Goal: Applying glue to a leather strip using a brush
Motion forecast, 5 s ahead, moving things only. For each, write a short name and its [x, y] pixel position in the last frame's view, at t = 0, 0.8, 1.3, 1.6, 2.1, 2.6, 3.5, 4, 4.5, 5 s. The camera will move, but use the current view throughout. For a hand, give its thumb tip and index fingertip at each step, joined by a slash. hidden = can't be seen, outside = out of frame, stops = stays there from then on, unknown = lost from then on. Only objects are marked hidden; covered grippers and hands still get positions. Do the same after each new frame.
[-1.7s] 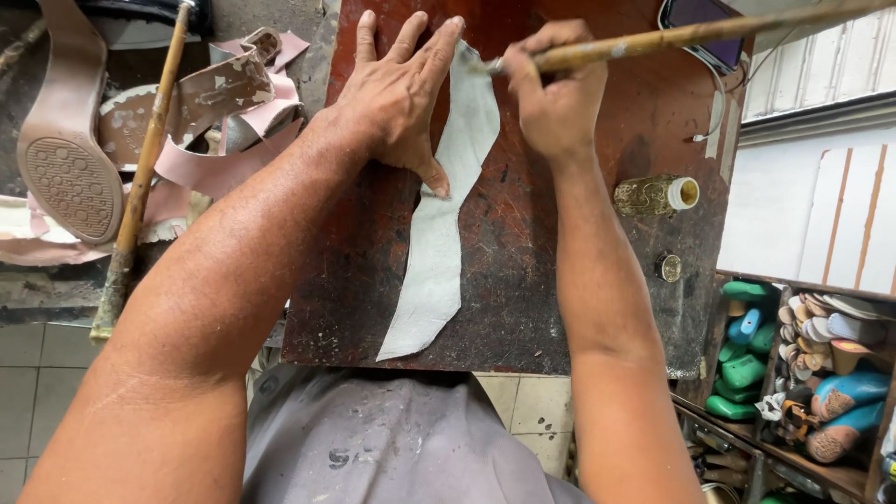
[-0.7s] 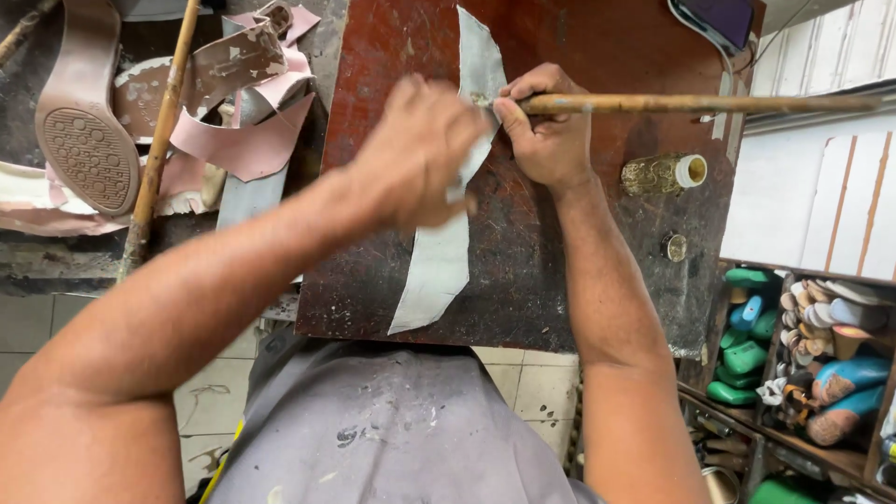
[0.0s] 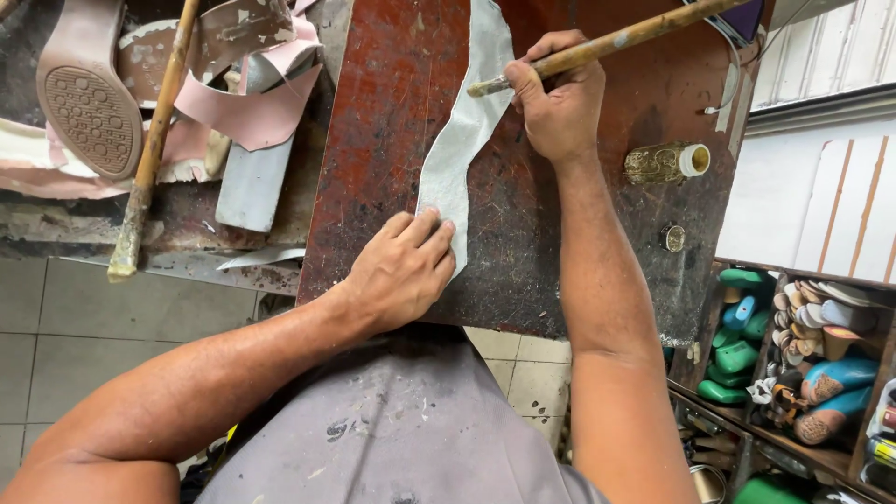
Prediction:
long wooden glue brush: [616, 42] [594, 55] [679, 52] [627, 44] [704, 77] [636, 20] [874, 188] [873, 160] [862, 220] [702, 156]
left hand: [446, 262]/[441, 254] [471, 285]/[468, 294] [447, 237]/[461, 200] [448, 253]/[456, 199] [445, 265]/[454, 202] [446, 266]/[456, 203] [651, 190]/[683, 103] [646, 187]/[678, 113] [635, 198]/[671, 102] [454, 180]/[490, 66]
right hand: [508, 58]/[530, 60] [516, 66]/[540, 64] [509, 75]/[526, 72] [501, 75]/[516, 83] [548, 62]/[555, 77] outside [784, 168]/[794, 167] [798, 150]/[816, 156] [893, 212]/[866, 214] [618, 143]/[631, 142]

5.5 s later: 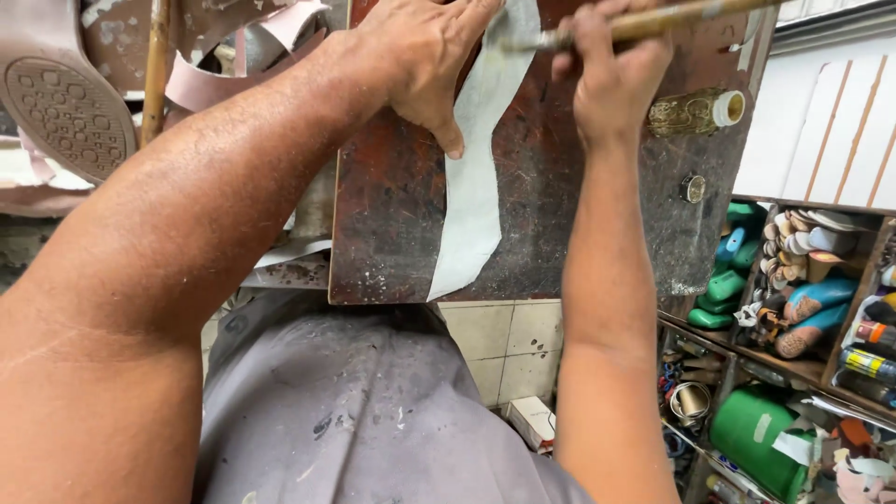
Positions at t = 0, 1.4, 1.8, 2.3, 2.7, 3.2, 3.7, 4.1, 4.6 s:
long wooden glue brush: [651, 22] [652, 19] [670, 54] [687, 67] [731, 53] [725, 25] [640, 63] [679, 239] [700, 179]
left hand: [457, 163]/outside [455, 167]/outside [441, 98]/[489, 23] [454, 102]/[495, 12] [458, 152]/outside [454, 161]/outside [437, 145]/outside [460, 105]/[452, 62] [457, 92]/[455, 55]
right hand: [578, 16]/[581, 24] [557, 29]/[569, 39] [549, 81]/[552, 95] [579, 73]/[587, 87] [579, 56]/[587, 66] [558, 20]/[568, 31] [534, 85]/[532, 100] [522, 196]/[534, 201] [540, 167]/[549, 178]

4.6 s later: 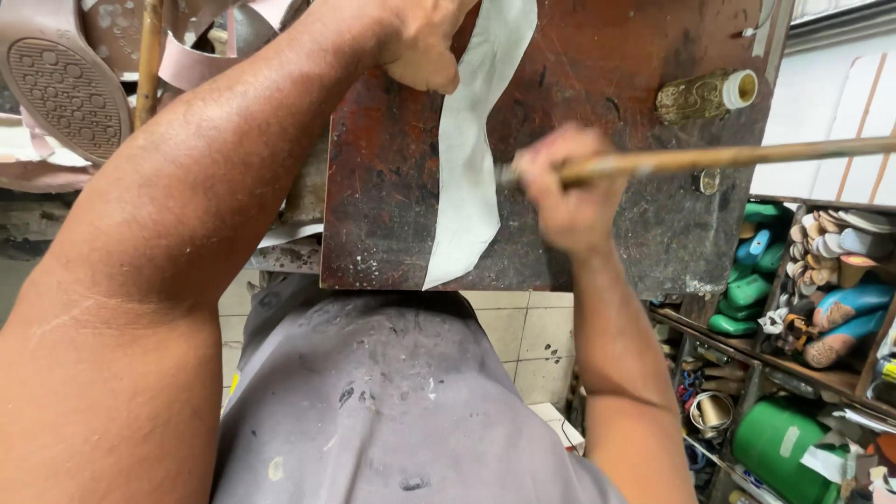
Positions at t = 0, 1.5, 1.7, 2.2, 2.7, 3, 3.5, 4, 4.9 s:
long wooden glue brush: [693, 158] outside [691, 68] outside [841, 70] [874, 70] [849, 131] [751, 203] [618, 175]
left hand: [448, 78]/[446, 41] [455, 146]/outside [454, 152]/outside [653, 131]/[689, 24] [665, 125]/[712, 45] [664, 123]/[699, 65] [666, 148]/[707, 19] unknown
right hand: [527, 150]/[536, 161] outside/[590, 4] outside outside [780, 84]/[790, 76] [792, 85]/[810, 81] [870, 109]/[844, 112] [695, 209]/[729, 188] [512, 209]/[522, 211]

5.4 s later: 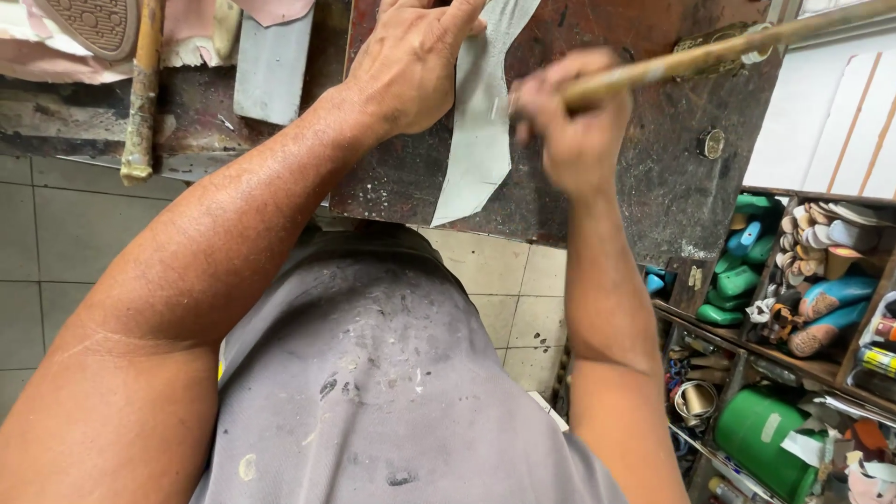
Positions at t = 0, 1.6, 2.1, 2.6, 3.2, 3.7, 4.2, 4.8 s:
long wooden glue brush: [686, 63] [614, 288] [624, 343] [690, 196] [756, 60] [688, 72] [717, 62] [883, 197]
wavy pale gray leather strip: [482, 63] [482, 63] [482, 63] [482, 63] [482, 63] [482, 63] [482, 63] [495, 47]
left hand: [443, 57]/outside [428, 60]/[471, 32] [434, 51]/[478, 30] [453, 64]/outside [480, 184]/[494, 10] [485, 180]/[494, 13] outside outside
right hand: [523, 100]/[535, 105] [502, 209]/[503, 216] [479, 276]/[482, 285] [569, 113]/[569, 123] [589, 41]/[612, 45] [579, 66]/[600, 71] [555, 58]/[579, 66] [814, 162]/[800, 176]

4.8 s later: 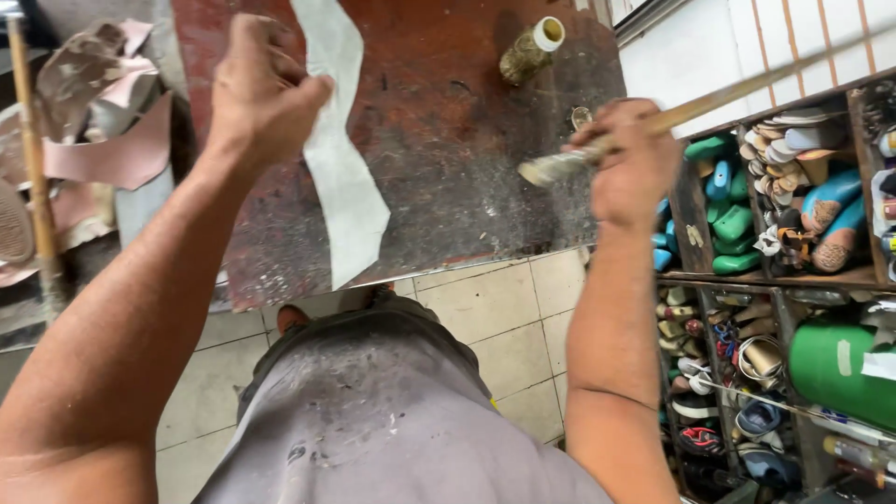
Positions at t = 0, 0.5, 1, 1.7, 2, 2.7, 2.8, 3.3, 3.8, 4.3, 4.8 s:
long wooden glue brush: [686, 112] [739, 54] outside outside [581, 158] [420, 162] [418, 177] [421, 218] [408, 328] [466, 306] [475, 174]
wavy pale gray leather strip: [328, 133] [330, 154] stops
left hand: [318, 84]/[284, 52] [556, 102]/[526, 2] [538, 81]/[533, 33] [513, 133]/[493, 11] unknown
right hand: [622, 108]/[611, 125] [674, 56]/[653, 43] [572, 13]/[567, 2] [697, 32]/[682, 40] [579, 161]/[583, 152] [397, 203]/[404, 195] [401, 210]/[407, 202] [375, 235]/[393, 232] [341, 295]/[357, 300] [392, 263]/[406, 280] [401, 176]/[417, 175]

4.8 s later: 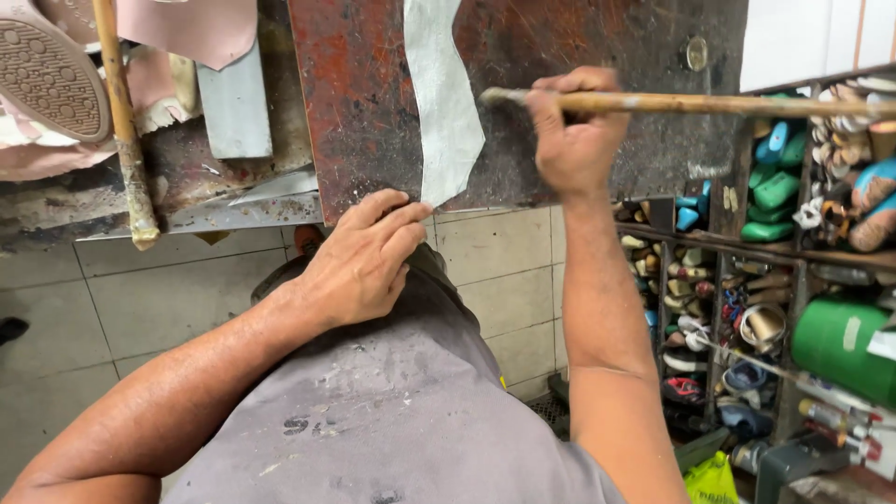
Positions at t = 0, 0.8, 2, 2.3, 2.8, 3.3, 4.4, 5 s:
long wooden glue brush: [679, 104] [608, 40] outside outside [570, 45] [620, 41] stops
small round jar cap: [696, 53] [696, 53] [696, 53] [696, 53] [696, 53] [705, 40] outside outside
left hand: [396, 264]/[420, 235] [414, 250]/[423, 240] [412, 261]/[421, 244] [406, 256]/[412, 247] [408, 268]/[413, 267] [524, 215]/[522, 198] outside [595, 203]/[581, 107]
right hand: [530, 95]/[554, 97] [445, 62]/[463, 64] outside outside [547, 72]/[574, 62] [699, 43]/[712, 28] outside outside

